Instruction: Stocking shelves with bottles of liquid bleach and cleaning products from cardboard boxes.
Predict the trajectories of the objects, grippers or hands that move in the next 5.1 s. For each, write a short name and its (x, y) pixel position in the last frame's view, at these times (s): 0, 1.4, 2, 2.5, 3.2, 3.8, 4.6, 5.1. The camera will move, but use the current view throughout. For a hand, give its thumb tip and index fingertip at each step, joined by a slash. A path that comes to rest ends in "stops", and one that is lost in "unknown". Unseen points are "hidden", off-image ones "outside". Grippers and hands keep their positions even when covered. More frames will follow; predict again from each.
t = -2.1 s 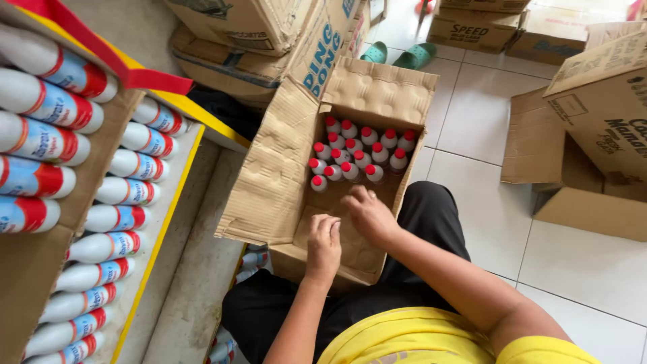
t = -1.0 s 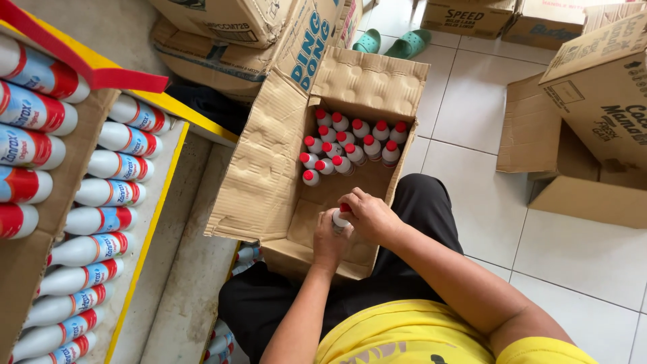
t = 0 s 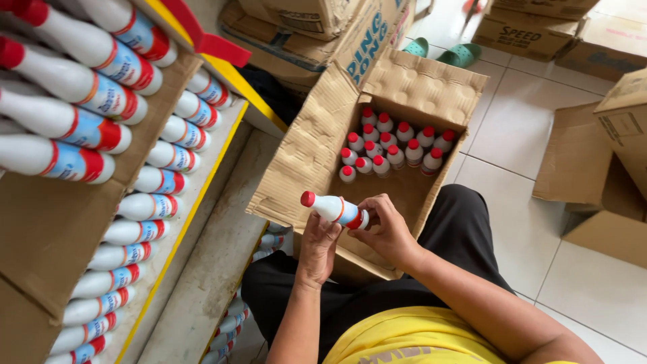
small white bleach bottle with red cap: (337, 210) (15, 160) outside stops
small white bleach bottle with red cap: (381, 166) (381, 166) (381, 166) (377, 168) (362, 220) (347, 216) (242, 246) (52, 205)
left hand: (338, 225)/(331, 202) (62, 159)/(31, 161) (81, 202)/(46, 209) (353, 215)/(352, 207) (364, 230)/(356, 204) (355, 227)/(339, 205) (267, 254)/(245, 234) (90, 208)/(53, 206)
right hand: (349, 236)/(356, 208) (336, 249)/(329, 234) (340, 246)/(338, 232) (364, 198)/(358, 180) (362, 222)/(367, 215) (370, 209)/(358, 213) (287, 233)/(275, 222) (252, 271)/(241, 257)

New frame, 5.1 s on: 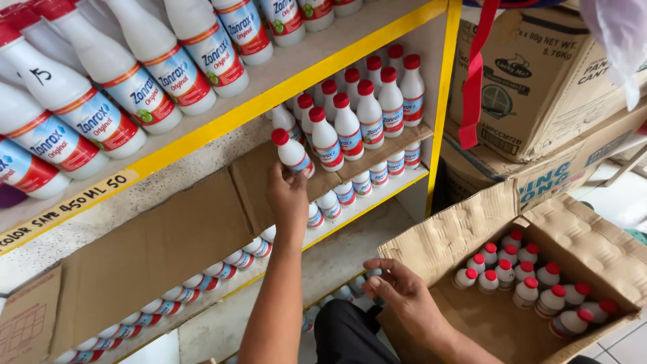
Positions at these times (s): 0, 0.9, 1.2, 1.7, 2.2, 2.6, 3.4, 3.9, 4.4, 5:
small white bleach bottle with red cap: (293, 155) (275, 139) stops
small white bleach bottle with red cap: (487, 282) (487, 282) (487, 282) (482, 291) (458, 305) (459, 302) (354, 242) (293, 156) (284, 159) (284, 159)
left hand: (306, 169)/(289, 155) (394, 249)/(394, 244) (438, 303)/(443, 288) (438, 326)/(437, 295) (450, 321)/(451, 305) (447, 322)/(448, 291) (369, 261)/(359, 239) (310, 173)/(293, 163) (317, 174)/(287, 159) (448, 306)/(451, 296)
right hand: (376, 280)/(367, 265) (427, 301)/(421, 296) (443, 290)/(445, 273) (458, 314)/(458, 301) (461, 312)/(459, 302) (479, 317)/(464, 308) (399, 277)/(383, 270) (425, 316)/(414, 312) (427, 323)/(417, 326) (465, 294)/(468, 279)

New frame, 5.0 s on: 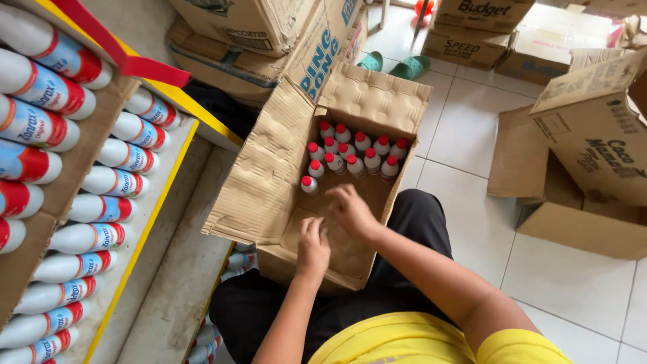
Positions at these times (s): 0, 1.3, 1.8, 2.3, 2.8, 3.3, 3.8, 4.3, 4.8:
small white bleach bottle with red cap: (355, 166) (315, 230) (259, 254) outside outside outside hidden hidden hidden
small white bleach bottle with red cap: (308, 185) (308, 185) (308, 185) (308, 185) (308, 185) (308, 185) (308, 185) (316, 202) (324, 251)
left hand: (325, 228)/(323, 218) (323, 242)/(311, 215) (289, 262)/(273, 236) (107, 325)/(69, 322) outside outside (270, 265)/(267, 264) (318, 258)/(311, 242) (328, 261)/(317, 242)
right hand: (333, 207)/(328, 193) (344, 228)/(335, 217) (303, 259)/(310, 232) (150, 337)/(125, 297) (274, 303)/(265, 294) (316, 282)/(309, 268) (295, 262)/(290, 260) (327, 220)/(309, 198) (317, 247)/(322, 237)

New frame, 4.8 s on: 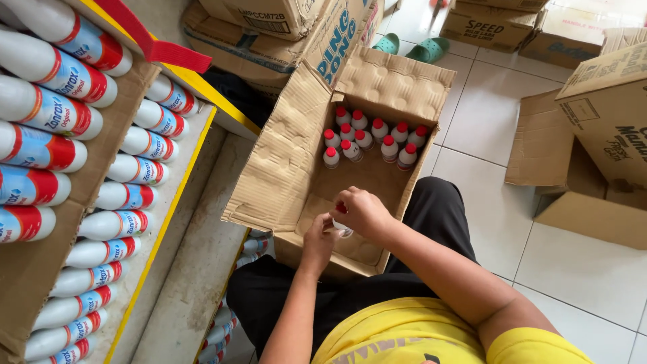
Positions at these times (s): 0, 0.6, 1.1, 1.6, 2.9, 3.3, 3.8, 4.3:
small white bleach bottle with red cap: (340, 221) (302, 243) (37, 349) outside hidden hidden hidden hidden
small white bleach bottle with red cap: (389, 148) (389, 148) (389, 148) (389, 148) (389, 148) (380, 156) (381, 162) (353, 217)
left hand: (342, 233)/(332, 213) (305, 249)/(308, 224) (116, 319)/(88, 301) (27, 251)/outside (262, 253)/(257, 247) (347, 213)/(347, 211) (363, 209)/(355, 192) (359, 222)/(348, 213)
right hand: (333, 217)/(338, 207) (312, 227)/(316, 224) (123, 326)/(86, 296) (51, 284)/(6, 259) (262, 245)/(253, 234) (377, 178)/(364, 154) (373, 180)/(371, 176) (349, 213)/(348, 198)

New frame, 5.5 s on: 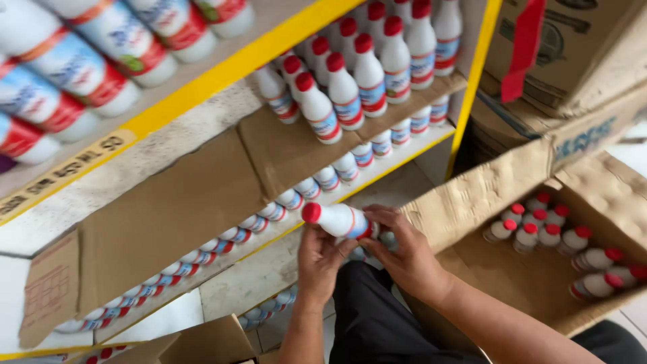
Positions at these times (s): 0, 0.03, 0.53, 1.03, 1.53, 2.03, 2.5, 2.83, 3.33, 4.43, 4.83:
small white bleach bottle with red cap: (340, 219) (326, 216) (261, 136) (258, 108) (245, 114) stops
small white bleach bottle with red cap: (595, 286) (595, 286) (595, 286) (595, 286) (595, 286) (595, 286) (584, 251) (569, 261) (477, 280) (356, 251) (277, 186)
left hand: (354, 241)/(336, 210) (345, 236)/(325, 205) (285, 157)/(264, 144) (285, 131)/(264, 121) (317, 199)/(307, 190) (450, 279)/(450, 275) (503, 277)/(510, 271) (501, 276)/(508, 259) (467, 285)/(466, 278) (371, 277)/(365, 231) (303, 206)/(279, 185)
right hand: (362, 244)/(367, 215) (352, 238)/(356, 210) (297, 181)/(289, 152) (298, 179)/(286, 148) (336, 200)/(329, 175) (482, 263)/(481, 256) (556, 257)/(565, 238) (543, 273)/(546, 265) (480, 284)/(484, 280) (393, 268)/(393, 244) (312, 198)/(309, 187)

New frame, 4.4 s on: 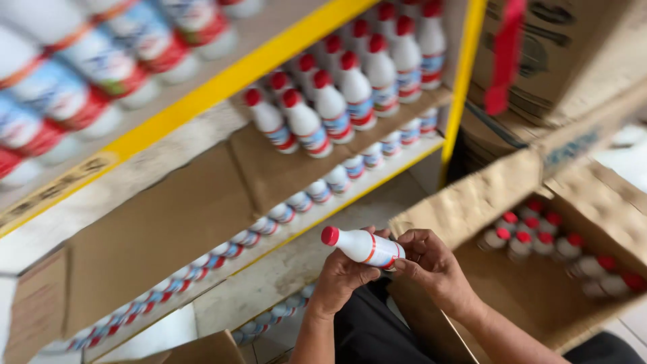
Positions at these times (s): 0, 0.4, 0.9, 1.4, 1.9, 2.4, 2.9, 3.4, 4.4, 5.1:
small white bleach bottle with red cap: (364, 248) (288, 186) (284, 145) (259, 147) stops
small white bleach bottle with red cap: (520, 246) (520, 246) (520, 246) (520, 246) (513, 233) (493, 270) (461, 280) (414, 258) (221, 156) (219, 119)
left hand: (378, 272)/(373, 229) (314, 204)/(291, 184) (304, 168)/(278, 156) (332, 200)/(313, 194) (451, 300)/(452, 297) (452, 291)/(454, 271) (462, 296)/(451, 267) (413, 276)/(404, 246) (245, 171)/(224, 162) (235, 122)/(200, 99)
right hand: (399, 264)/(399, 242) (323, 197)/(320, 186) (315, 195)/(305, 169) (370, 237)/(370, 219) (498, 243)/(501, 226) (487, 271)/(485, 263) (468, 275)/(468, 256) (429, 285)/(423, 268) (257, 211)/(246, 181) (389, 288)/(381, 269)

